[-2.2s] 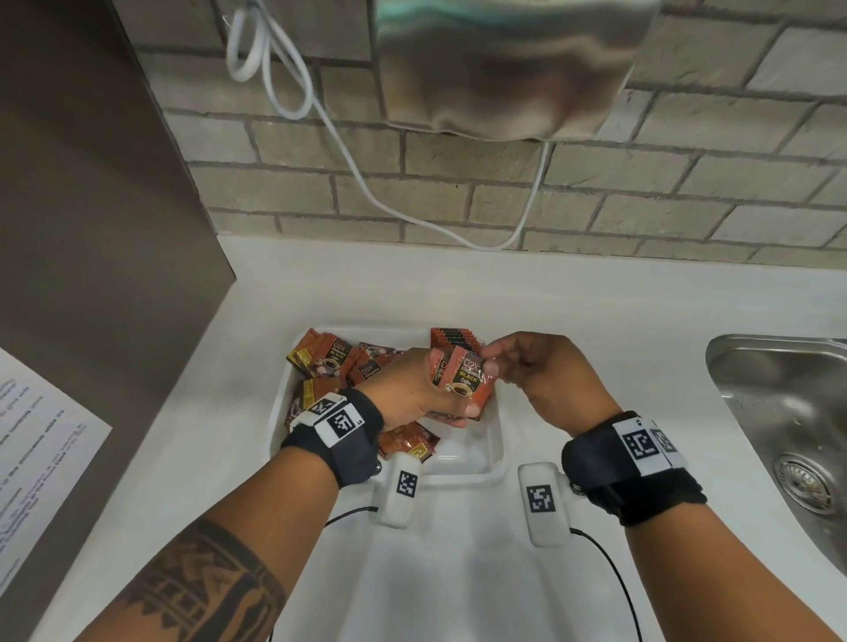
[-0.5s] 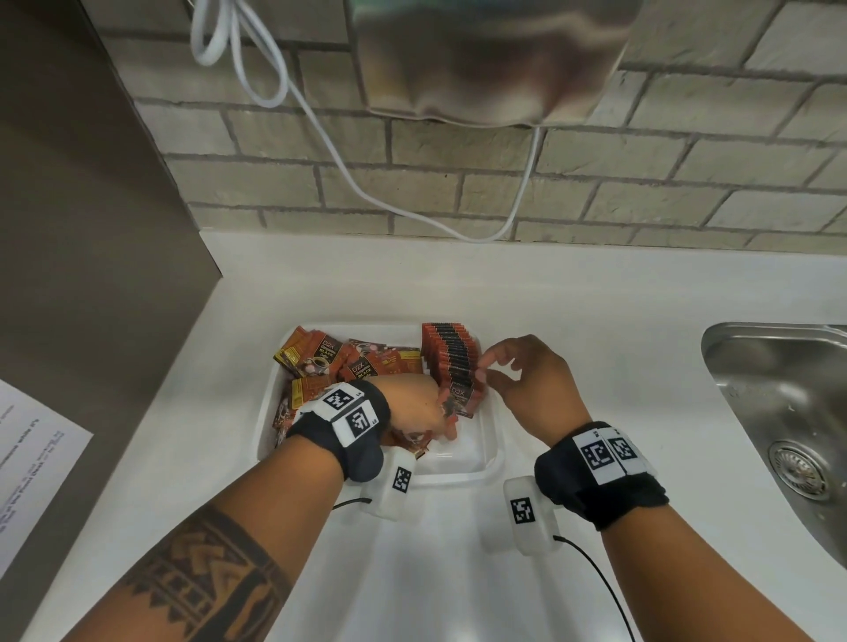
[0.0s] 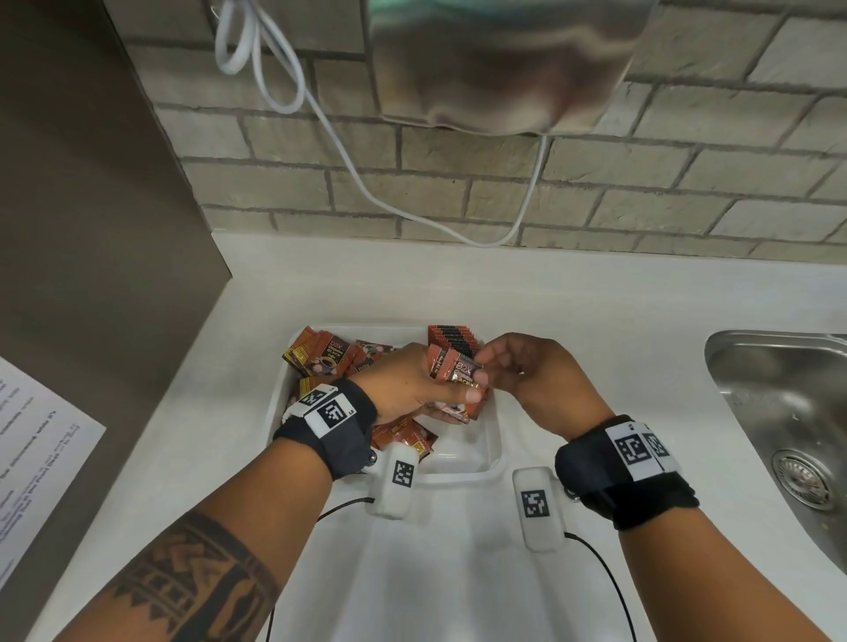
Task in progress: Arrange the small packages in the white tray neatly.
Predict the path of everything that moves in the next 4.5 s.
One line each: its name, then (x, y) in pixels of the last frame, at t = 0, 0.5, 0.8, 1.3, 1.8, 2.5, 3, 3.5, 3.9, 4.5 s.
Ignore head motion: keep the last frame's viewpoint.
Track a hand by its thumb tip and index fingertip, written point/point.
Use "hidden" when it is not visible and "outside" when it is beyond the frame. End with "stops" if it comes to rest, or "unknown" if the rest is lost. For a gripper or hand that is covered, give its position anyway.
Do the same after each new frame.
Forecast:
orange coffee sachet: (457, 372) (460, 377) (469, 397) (470, 408) (469, 405) hidden hidden hidden hidden hidden
orange coffee sachet: hidden hidden hidden hidden hidden (459, 375) (463, 376) (465, 406) stops
left hand: (474, 397)/(479, 385) (469, 408)/(461, 386) (433, 434)/(401, 420) (476, 448)/(439, 450) (476, 448)/(440, 449) (476, 410)/(488, 401) (476, 415)/(475, 393) (427, 440)/(402, 429) (460, 462)/(449, 444) (460, 451)/(452, 439)
right hand: (476, 374)/(479, 364) (481, 364)/(482, 366) (487, 381)/(488, 383) (487, 392)/(480, 397) (477, 400)/(478, 390) (474, 374)/(480, 368) (479, 359)/(478, 359) (481, 392)/(481, 394) (474, 402)/(468, 399) (476, 402)/(479, 387)

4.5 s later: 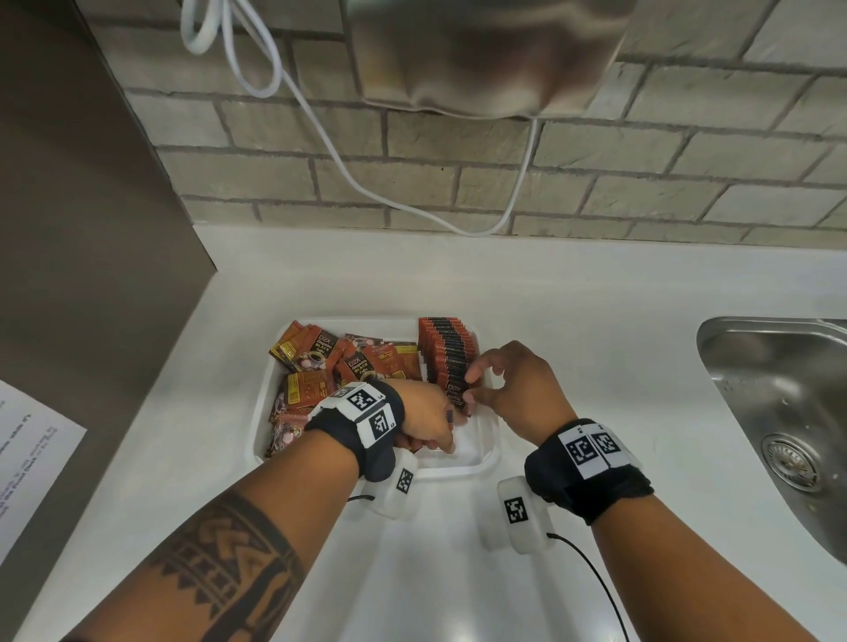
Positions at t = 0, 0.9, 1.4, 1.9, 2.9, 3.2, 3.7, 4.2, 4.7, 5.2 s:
orange coffee sachet: hidden (449, 394) (459, 340) (459, 363) (464, 402) (465, 404) hidden hidden hidden hidden
orange sachet with yellow label: (397, 438) (397, 438) (397, 438) (397, 438) (397, 438) (397, 438) (397, 438) (374, 433) stops
left hand: (452, 444)/(445, 432) (446, 423)/(462, 421) (468, 383)/(474, 367) (452, 395)/(430, 390) (455, 437)/(455, 438) (456, 439)/(455, 437) (383, 404)/(404, 393) (375, 400)/(383, 399) (391, 390)/(415, 373) (386, 394)/(389, 372)
right hand: (468, 394)/(471, 379) (467, 370)/(474, 367) (485, 331)/(487, 335) (478, 345)/(476, 347) (467, 397)/(461, 386) (470, 393)/(467, 384) (427, 440)/(424, 449) (407, 434)/(414, 441) (396, 435)/(409, 437) (393, 436)/(404, 435)

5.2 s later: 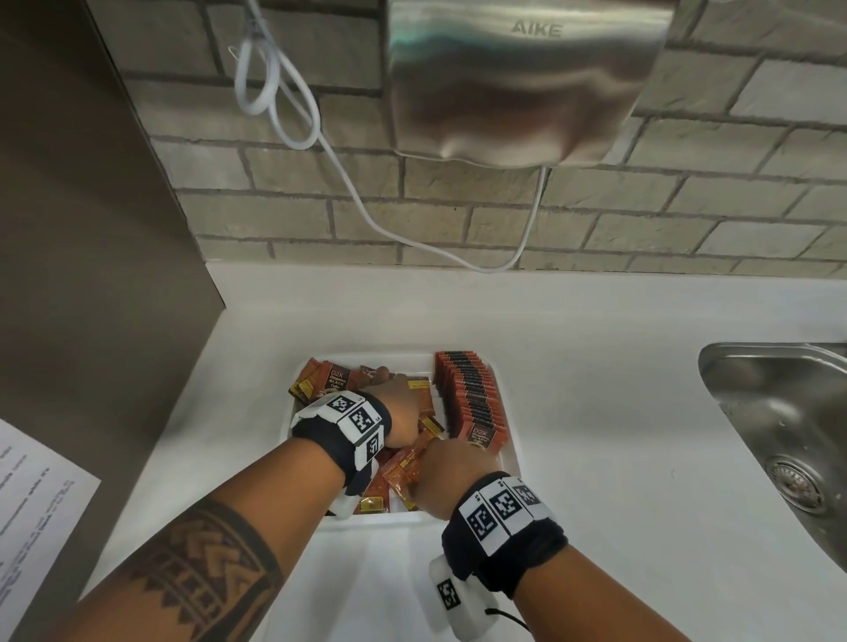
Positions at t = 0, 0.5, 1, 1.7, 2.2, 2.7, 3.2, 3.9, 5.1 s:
bunch of orange coffee sachets: (418, 397) (410, 407) (403, 416) (385, 410) (379, 412) (374, 413) (412, 395) (417, 386) (409, 361)
orange sachet with yellow label: (404, 473) (401, 471) (403, 470) (400, 476) (396, 478) (421, 486) stops
left hand: (408, 431)/(407, 407) (406, 430)/(405, 394) (395, 449)/(396, 392) (390, 404)/(392, 378) (389, 393)/(378, 385) (396, 387)/(381, 383) (422, 361)/(426, 359) (435, 370)/(428, 353) (390, 340)/(414, 337)
right hand: (419, 475)/(428, 473) (413, 476)/(421, 464) (405, 482)/(412, 456) (404, 475)/(412, 447) (387, 474)/(405, 430) (410, 445)/(416, 429) (436, 374)/(441, 371) (444, 397)/(459, 366) (468, 328)/(477, 324)

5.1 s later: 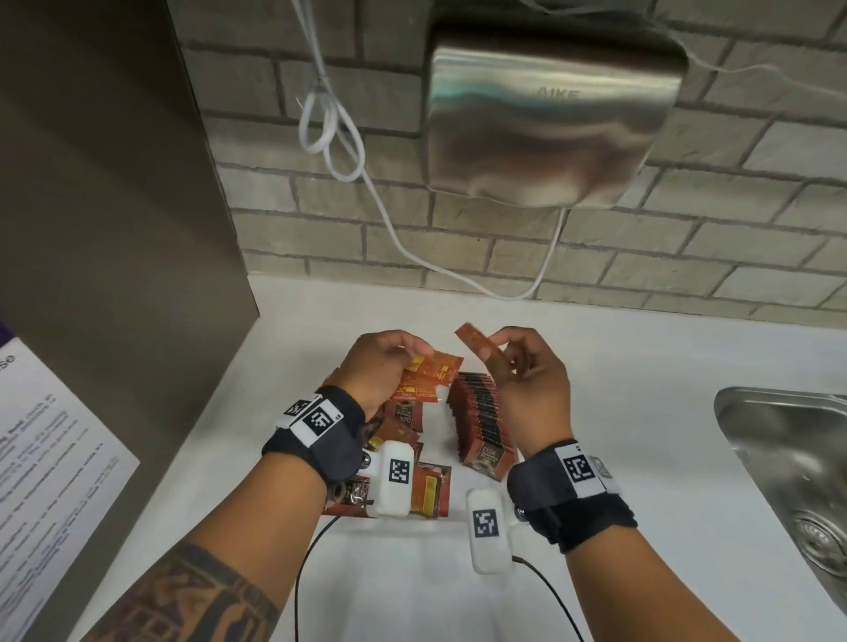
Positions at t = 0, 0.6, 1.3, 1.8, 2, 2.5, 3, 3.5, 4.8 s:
bunch of orange coffee sachets: (426, 376) (430, 392) (443, 423) (452, 403) (455, 400) (449, 391) (469, 398) (495, 376) (487, 416)
left hand: (409, 355)/(432, 354) (427, 370)/(431, 380) (453, 400)/(447, 410) (440, 391)/(444, 368) (442, 384)/(449, 368) (436, 381)/(444, 367) (461, 386)/(454, 366) (450, 356)/(443, 345) (483, 471)/(508, 362)
right hand: (482, 348)/(491, 345) (466, 368)/(488, 341) (467, 403)/(476, 400) (503, 391)/(499, 388) (478, 398)/(479, 387) (490, 395)/(480, 376) (475, 380)/(469, 375) (509, 362)/(504, 344) (474, 399)/(458, 388)

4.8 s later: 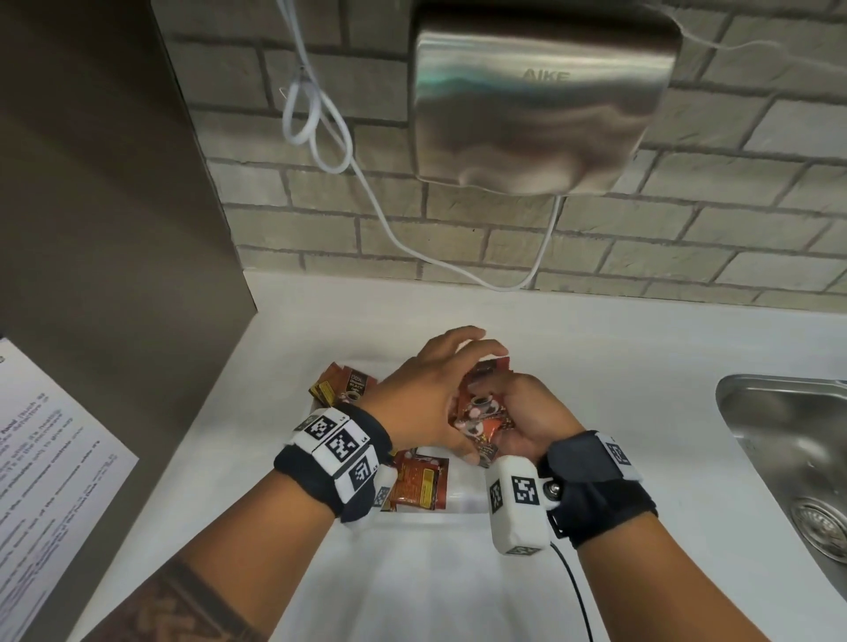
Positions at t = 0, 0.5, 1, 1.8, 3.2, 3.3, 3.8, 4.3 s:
bunch of orange coffee sachets: (482, 408) (477, 415) (477, 421) (470, 381) (470, 391) (470, 392) (460, 464) (463, 459)
orange coffee sachet: hidden hidden hidden hidden (487, 387) (487, 386) (486, 453) (494, 456)
left hand: (477, 463)/(502, 354) (488, 422)/(509, 354) (475, 447)/(517, 375) (480, 421)/(496, 338) (506, 417)/(500, 388) (505, 415)/(497, 390) (482, 494)/(457, 482) (493, 502)/(476, 482)
right hand: (468, 391)/(453, 380) (458, 395)/(447, 384) (458, 397)/(447, 389) (470, 386)/(458, 382) (501, 370)/(502, 371) (506, 372)/(508, 374) (499, 444)/(498, 446) (496, 448)/(498, 440)

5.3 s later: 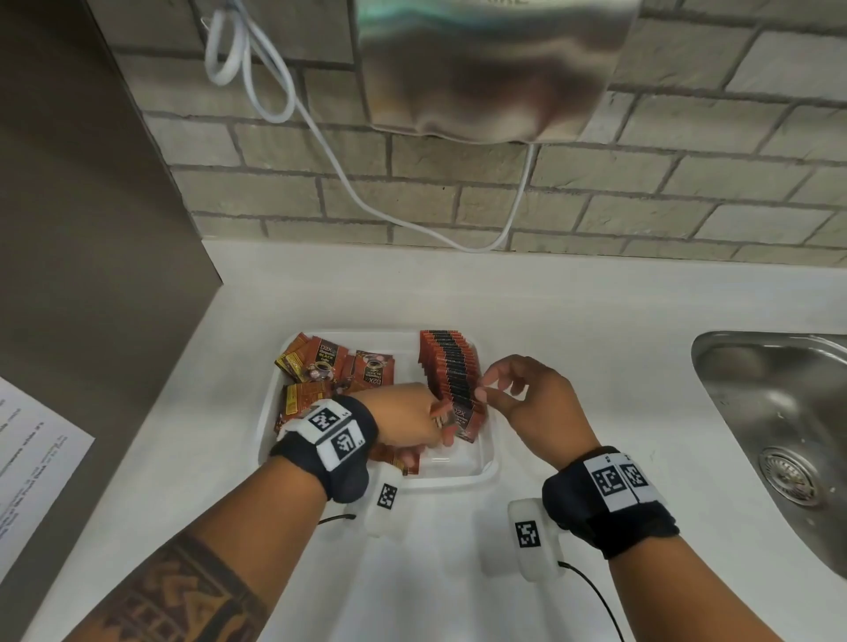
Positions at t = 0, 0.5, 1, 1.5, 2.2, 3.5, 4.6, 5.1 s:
bunch of orange coffee sachets: (441, 416) (430, 383) (401, 387) (443, 432) (447, 433) (392, 388) (453, 437) (448, 381)
orange coffee sachet: hidden (448, 381) (460, 401) (461, 423) (463, 425) hidden hidden hidden
orange coffee sachet: hidden hidden hidden hidden hidden (456, 412) (466, 428) (465, 432)
left hand: (443, 442)/(439, 443) (463, 414)/(467, 399) (435, 418)/(413, 407) (464, 465)/(439, 459) (469, 468)/(442, 460) (418, 419)/(380, 411) (457, 468)/(435, 469) (469, 408)/(480, 399)
right hand: (479, 391)/(487, 387) (465, 373)/(466, 366) (483, 379)/(480, 382) (471, 411)/(467, 412) (468, 416)/(471, 402) (471, 394)/(473, 395) (472, 415)/(468, 404) (477, 369)/(477, 366)

